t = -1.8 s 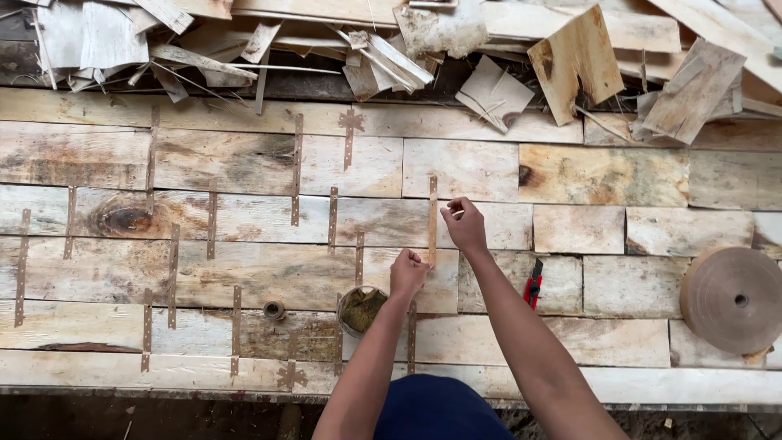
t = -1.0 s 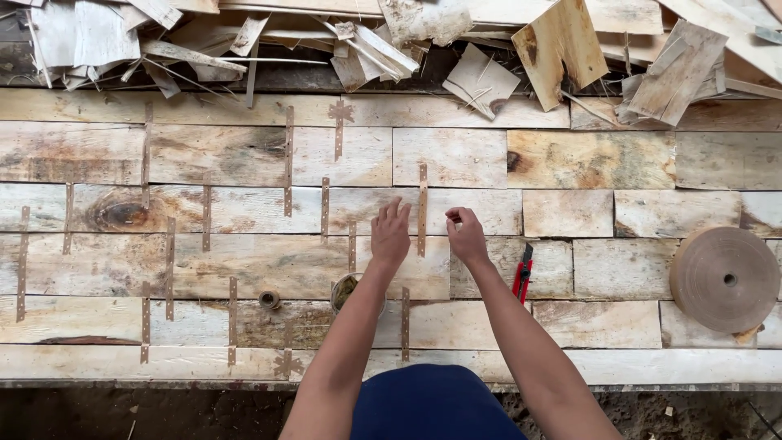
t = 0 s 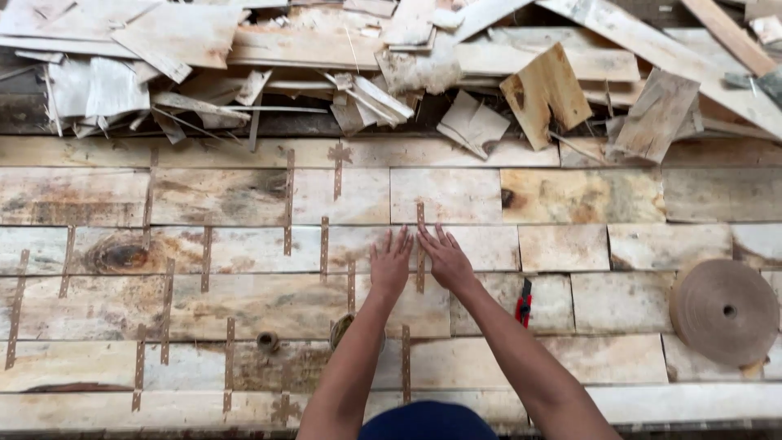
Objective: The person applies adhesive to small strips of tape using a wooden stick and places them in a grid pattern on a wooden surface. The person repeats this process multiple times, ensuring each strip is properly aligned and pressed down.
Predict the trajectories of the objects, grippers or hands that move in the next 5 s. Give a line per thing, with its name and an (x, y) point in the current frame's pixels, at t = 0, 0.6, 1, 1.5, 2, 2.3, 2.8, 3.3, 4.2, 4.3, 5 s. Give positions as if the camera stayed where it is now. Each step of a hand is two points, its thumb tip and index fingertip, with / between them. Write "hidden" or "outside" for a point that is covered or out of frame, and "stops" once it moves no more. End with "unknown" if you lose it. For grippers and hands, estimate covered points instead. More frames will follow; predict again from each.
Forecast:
left hand: (401, 262)/(412, 237) (401, 262)/(412, 238) (405, 267)/(413, 236) (403, 264)/(413, 237) (404, 266)/(413, 238) (403, 263)/(410, 246) (417, 284)/(407, 245) (415, 283)/(408, 245) (421, 286)/(408, 245) (421, 287)/(408, 245) (413, 285)/(407, 245)
right hand: (441, 259)/(415, 233) (440, 279)/(422, 261) (441, 268)/(420, 241) (441, 295)/(418, 282) (441, 301)/(418, 276) (436, 307)/(416, 291) (419, 290)/(418, 265) (411, 283)/(417, 258) (407, 231)/(417, 208) (405, 225)/(415, 202) (412, 284)/(413, 259)

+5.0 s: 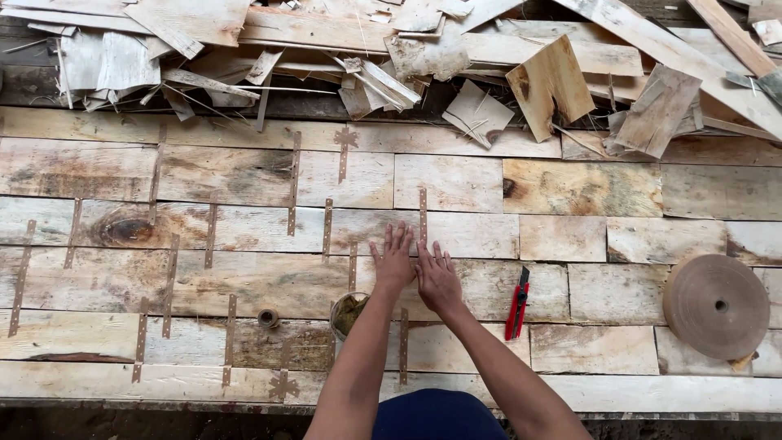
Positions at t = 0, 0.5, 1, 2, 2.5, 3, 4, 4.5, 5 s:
small brown tape roll: (268, 319) (268, 319) (268, 319) (268, 320) (271, 311) (276, 309) (280, 321) (277, 338) (285, 332)
left hand: (415, 269)/(410, 229) (402, 265)/(410, 231) (361, 256)/(354, 259) (265, 333)/(266, 305) (276, 322)/(280, 304) (286, 316)/(280, 292) (290, 313)/(293, 328) (289, 331)/(283, 345) (299, 316)/(298, 339)
right hand: (415, 267)/(417, 243) (423, 283)/(423, 262) (413, 293)/(408, 289) (384, 315)/(391, 307) (379, 317)/(384, 311) (323, 296)/(316, 289) (292, 317)/(297, 297) (308, 310)/(320, 293) (325, 303)/(335, 290)

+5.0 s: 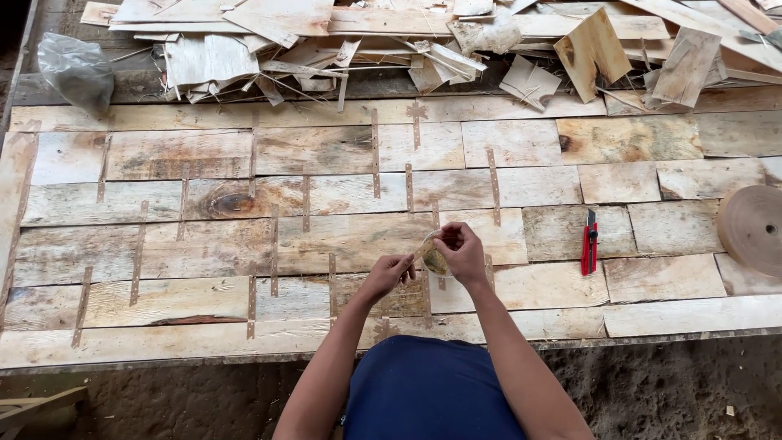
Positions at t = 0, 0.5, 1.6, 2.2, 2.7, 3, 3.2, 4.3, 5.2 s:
small brown tape roll: (404, 266) (401, 266) (383, 268) (381, 270) (390, 268) (404, 270) stops
perforated brown tape strip: hidden (427, 248) (437, 243) (439, 246) (448, 255) (441, 266) hidden hidden hidden
left hand: (413, 254)/(413, 275) (412, 257)/(411, 276) (389, 259)/(390, 276) (390, 260)/(387, 281) (397, 266)/(398, 274) (412, 270)/(410, 278) (417, 265)/(417, 274) (416, 268)/(414, 275) (409, 260)/(413, 263)
right hand: (434, 240)/(442, 229) (441, 238)/(450, 228) (467, 228)/(479, 221) (477, 233)/(489, 227) (494, 249)/(505, 246) (464, 250)/(468, 244) (419, 271)/(417, 257) (416, 271)/(415, 258) (411, 267)/(415, 263)

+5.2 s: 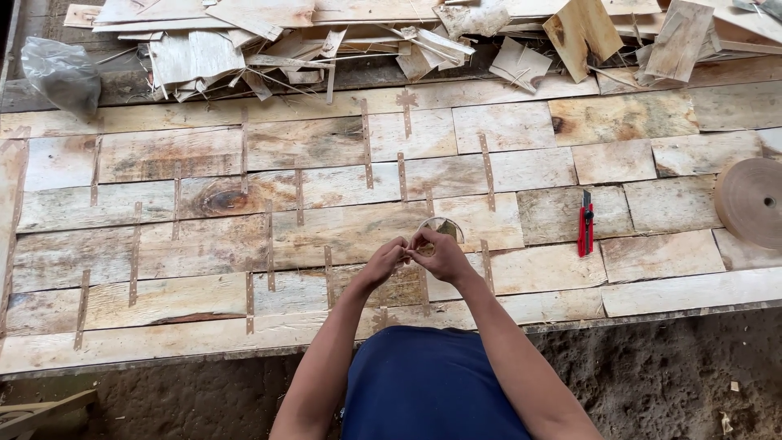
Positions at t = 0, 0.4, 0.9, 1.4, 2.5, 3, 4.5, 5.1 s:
small brown tape roll: (402, 253) (373, 241) (364, 255) stops
perforated brown tape strip: hidden (428, 239) (446, 237) (407, 212) (406, 233) (407, 238) (400, 237) (395, 239)
left hand: (405, 248)/(409, 251) (384, 239)/(387, 241) (372, 267)/(369, 252) (409, 255)/(391, 225) (339, 239)/(341, 222) (440, 273)/(447, 243) (452, 275)/(442, 240) (457, 276)/(450, 237)
right hand: (407, 254)/(410, 249) (423, 232)/(436, 219) (434, 209)/(445, 200) (407, 204)/(411, 197) (444, 244)/(446, 238) (450, 244)/(451, 241) (447, 244)/(451, 252) (447, 241)/(450, 255)

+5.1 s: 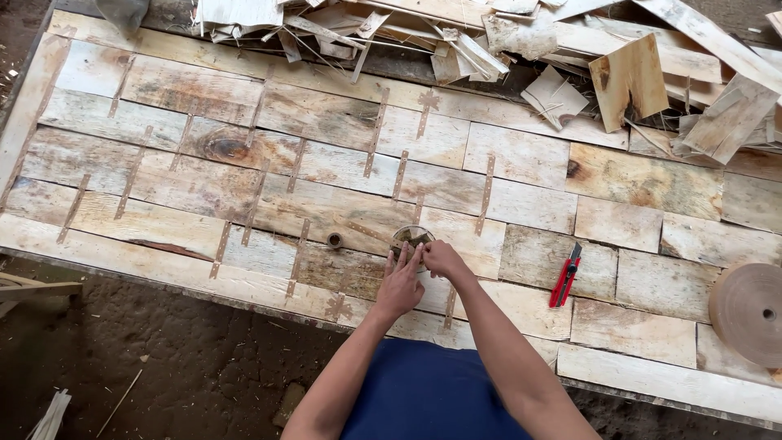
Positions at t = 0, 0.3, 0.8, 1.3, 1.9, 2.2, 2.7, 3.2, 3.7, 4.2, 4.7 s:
perforated brown tape strip: (373, 233) (372, 234) (379, 237) (380, 241) (416, 254) (423, 255) (429, 256) (439, 253) (449, 253) (487, 248) (495, 248)
left hand: (418, 288)/(423, 248) (412, 282)/(418, 243) (413, 284)/(418, 241) (408, 281)/(418, 245) (404, 280)/(416, 245) (404, 279)/(416, 244) (405, 281)/(416, 244) (410, 280)/(416, 245) (414, 279)/(418, 247) (440, 248)/(445, 229) (498, 242)/(504, 224)
right hand: (422, 252)/(421, 265) (420, 254)/(418, 262) (426, 253)/(430, 264) (424, 256)/(425, 267) (436, 259)/(436, 270) (443, 260)/(444, 272) (451, 260)/(452, 273) (465, 256)/(469, 272) (484, 257)/(486, 274) (510, 242)/(510, 267) (512, 229)/(516, 259)

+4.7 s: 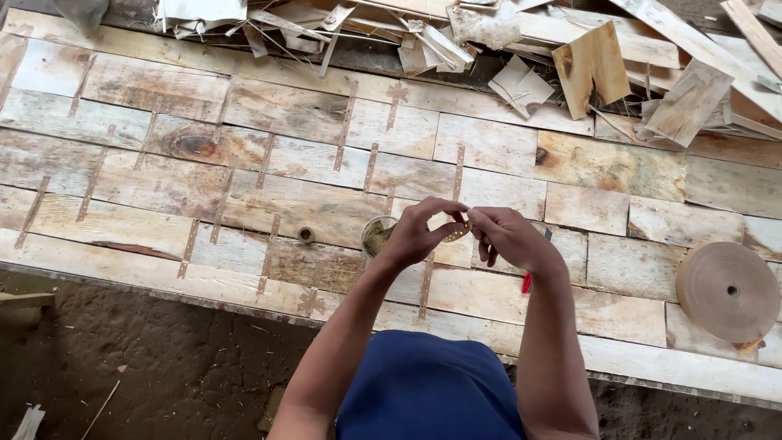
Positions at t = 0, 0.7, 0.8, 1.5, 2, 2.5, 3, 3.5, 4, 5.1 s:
perforated brown tape strip: (457, 232) (456, 217) (456, 217) (456, 213) (449, 221) (450, 200) (447, 190) (447, 171) (439, 145) (432, 146)
left hand: (461, 226)/(465, 208) (457, 215)/(451, 190) (456, 216)/(450, 190) (454, 214)/(443, 186) (455, 214)/(439, 191) (425, 219)/(425, 198) (429, 215)/(429, 197) (428, 217)/(427, 198) (421, 207)/(418, 187) (424, 189)/(414, 187)
right hand: (472, 212)/(477, 242) (463, 215)/(478, 194) (462, 213)/(476, 193) (459, 209)/(470, 186) (463, 208)/(478, 198) (467, 189)/(482, 166) (469, 170)/(481, 151) (472, 125)/(484, 106) (457, 84)/(465, 69) (443, 102)/(445, 93)

